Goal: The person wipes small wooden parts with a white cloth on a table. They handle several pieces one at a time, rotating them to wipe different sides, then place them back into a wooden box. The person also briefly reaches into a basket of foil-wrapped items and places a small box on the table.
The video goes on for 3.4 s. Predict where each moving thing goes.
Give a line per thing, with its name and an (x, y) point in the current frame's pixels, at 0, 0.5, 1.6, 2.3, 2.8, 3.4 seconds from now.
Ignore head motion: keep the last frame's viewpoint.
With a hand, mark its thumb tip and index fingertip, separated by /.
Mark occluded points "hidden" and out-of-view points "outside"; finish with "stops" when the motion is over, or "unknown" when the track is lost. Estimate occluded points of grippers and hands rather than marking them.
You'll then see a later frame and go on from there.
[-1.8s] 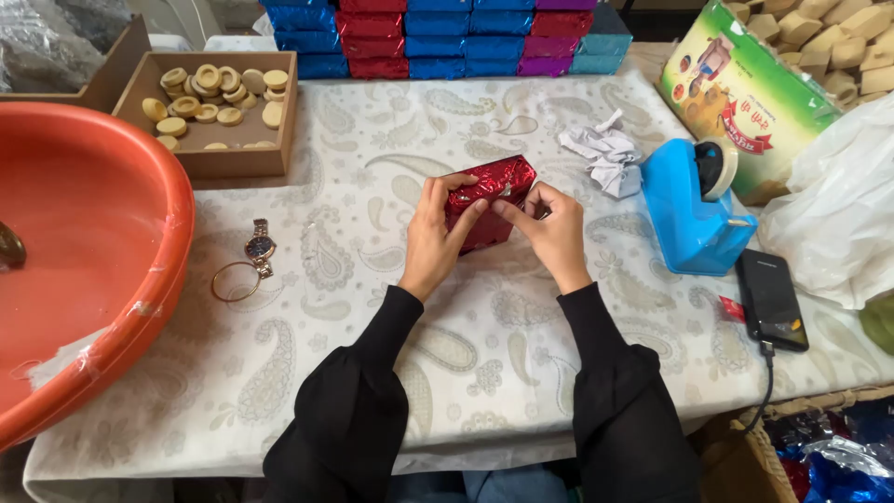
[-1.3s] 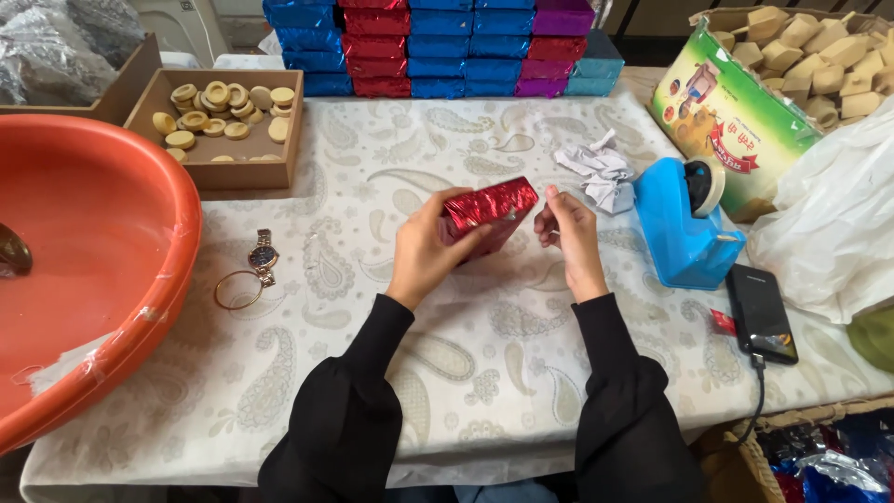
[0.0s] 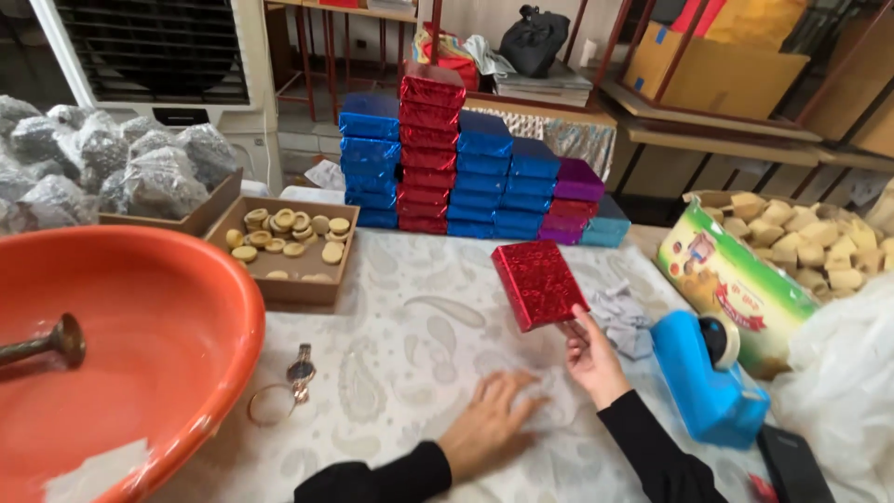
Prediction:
red foil-wrapped box: (539, 284) (605, 172) (574, 166) stops
white cloth: (622, 321) (622, 321) (622, 321) (535, 399) (490, 388) hidden
left hand: (531, 441)/(546, 398) (529, 425)/(527, 421) (514, 434)/(518, 423) (496, 402)/(496, 364) (473, 386)/(468, 361) (511, 433)/(524, 380)
right hand: (578, 310)/(571, 313) (628, 189)/(619, 202) (563, 291)/(579, 264) (516, 385)/(512, 380) (506, 371)/(485, 350) (505, 420)/(499, 409)

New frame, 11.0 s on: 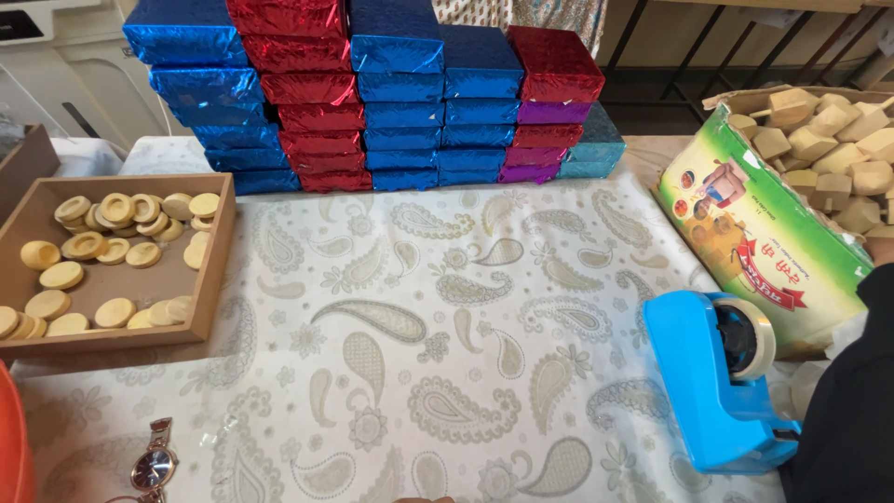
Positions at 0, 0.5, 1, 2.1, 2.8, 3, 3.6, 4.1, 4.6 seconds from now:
white cloth: hidden hidden hidden hidden (374, 457) (389, 441) (411, 417) (434, 411) (438, 399)
wooden spinning top: hidden hidden hidden (396, 460) hidden hidden hidden (421, 449) (410, 443)

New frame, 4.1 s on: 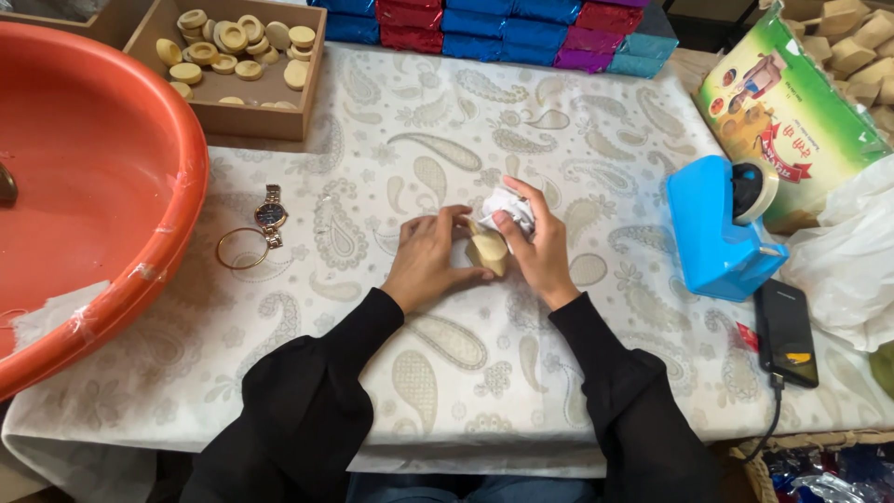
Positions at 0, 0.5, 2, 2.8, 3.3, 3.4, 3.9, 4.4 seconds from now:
left hand: (494, 282)/(466, 210) (473, 243)/(473, 218) (471, 249)/(467, 196) (469, 244)/(454, 190) (467, 252)/(463, 201) stops
right hand: (497, 215)/(504, 181) (495, 219)/(489, 204) (498, 209)/(504, 187) (506, 208)/(506, 189) (499, 210)/(497, 192) (503, 207)/(502, 185) (500, 214)/(495, 198) (499, 220)/(490, 204)

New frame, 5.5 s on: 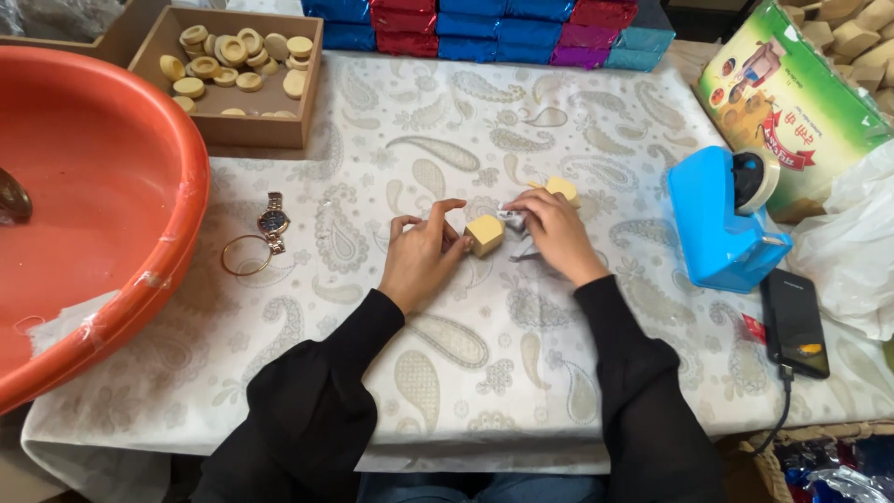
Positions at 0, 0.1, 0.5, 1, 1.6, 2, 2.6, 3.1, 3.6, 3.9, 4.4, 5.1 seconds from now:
white cloth: (518, 228) (521, 228) (526, 197) (502, 208) (503, 208) (482, 227) (485, 221) (476, 229) (481, 232) (507, 219) (497, 211) (491, 260)
right hand: (527, 215)/(514, 205) (515, 241)/(509, 209) (525, 208)/(519, 193) (510, 210)/(504, 197) (507, 207)/(497, 189) (491, 226)/(478, 212) (498, 226)/(484, 213) (494, 229)/(484, 220) (499, 225)/(477, 212) (517, 216)/(503, 211) (505, 215)/(487, 199) (477, 239)/(472, 202)

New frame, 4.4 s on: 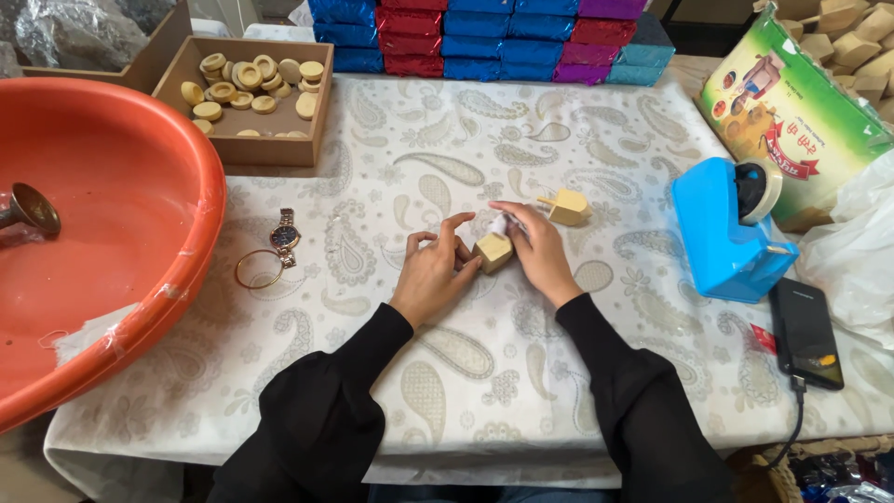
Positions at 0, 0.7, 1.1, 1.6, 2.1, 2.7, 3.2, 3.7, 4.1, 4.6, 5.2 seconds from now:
white cloth: (501, 224) (496, 271) (519, 265) (516, 275) (519, 271) (518, 283) (557, 283) (471, 255) (519, 225) (484, 240) (488, 247)
wooden spinning top: (492, 251) (480, 246) (487, 256) (488, 237) (484, 254) (475, 244) (480, 241) (490, 250) (498, 258) (490, 263) (492, 265)
left hand: (476, 263)/(469, 215) (467, 251)/(458, 220) (483, 257)/(475, 226) (457, 252)/(466, 204) (470, 258)/(468, 208) (468, 257)/(464, 211) (455, 247)/(452, 216) (467, 263)/(465, 212) stops
right hand: (510, 227)/(492, 212) (482, 251)/(477, 215) (498, 237)/(492, 230) (483, 247)/(490, 201) (484, 256)/(482, 231) (479, 237)/(476, 213) (546, 294)/(546, 241) (480, 263)/(473, 224) (526, 229)/(516, 205) (495, 239)/(481, 224) (486, 247)/(474, 234)

